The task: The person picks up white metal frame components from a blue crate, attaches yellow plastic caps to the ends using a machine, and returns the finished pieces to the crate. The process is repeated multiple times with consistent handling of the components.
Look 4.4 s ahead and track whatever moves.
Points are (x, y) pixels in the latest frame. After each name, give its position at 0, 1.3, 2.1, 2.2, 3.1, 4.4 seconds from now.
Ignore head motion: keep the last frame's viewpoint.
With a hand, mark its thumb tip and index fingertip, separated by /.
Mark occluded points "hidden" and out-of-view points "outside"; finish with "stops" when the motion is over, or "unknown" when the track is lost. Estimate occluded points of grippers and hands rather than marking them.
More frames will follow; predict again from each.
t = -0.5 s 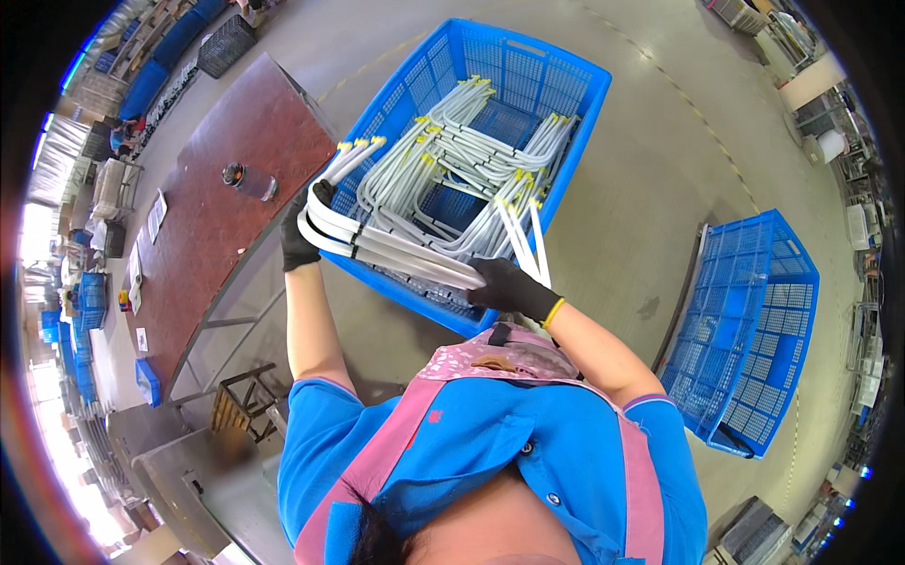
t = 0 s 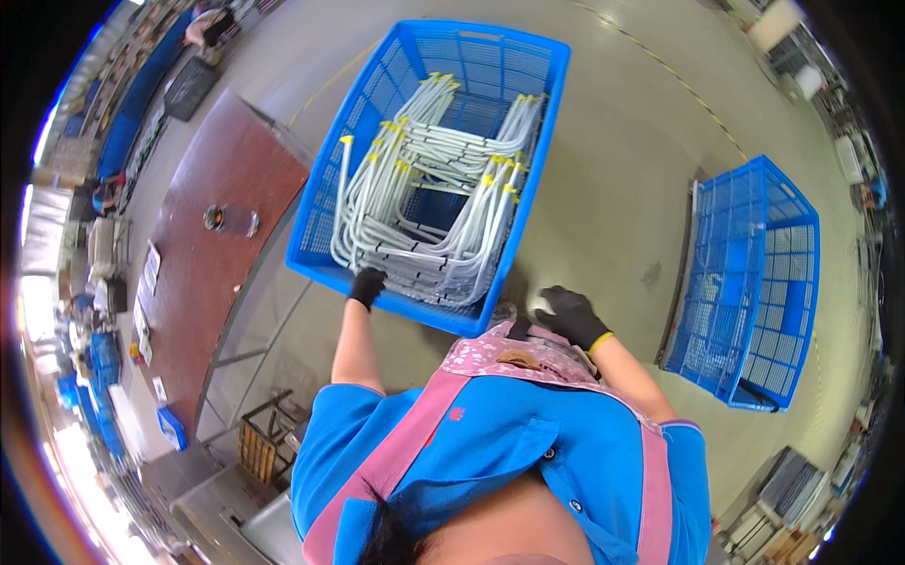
bunch of white U-shaped metal frames with yellow caps: hidden (768, 298) (703, 272) (704, 271) (716, 354) (830, 381)
left hand: (386, 277)/(381, 282) (733, 300)/(728, 298) (676, 261)/(677, 255) (677, 259)/(678, 253) (685, 362)/(684, 349) (797, 385)/(796, 382)
right hand: (533, 317)/(539, 300) (714, 405)/(712, 415) (726, 421)/(722, 427) (726, 422)/(723, 428) (729, 410)/(726, 417) (766, 395)/(761, 401)

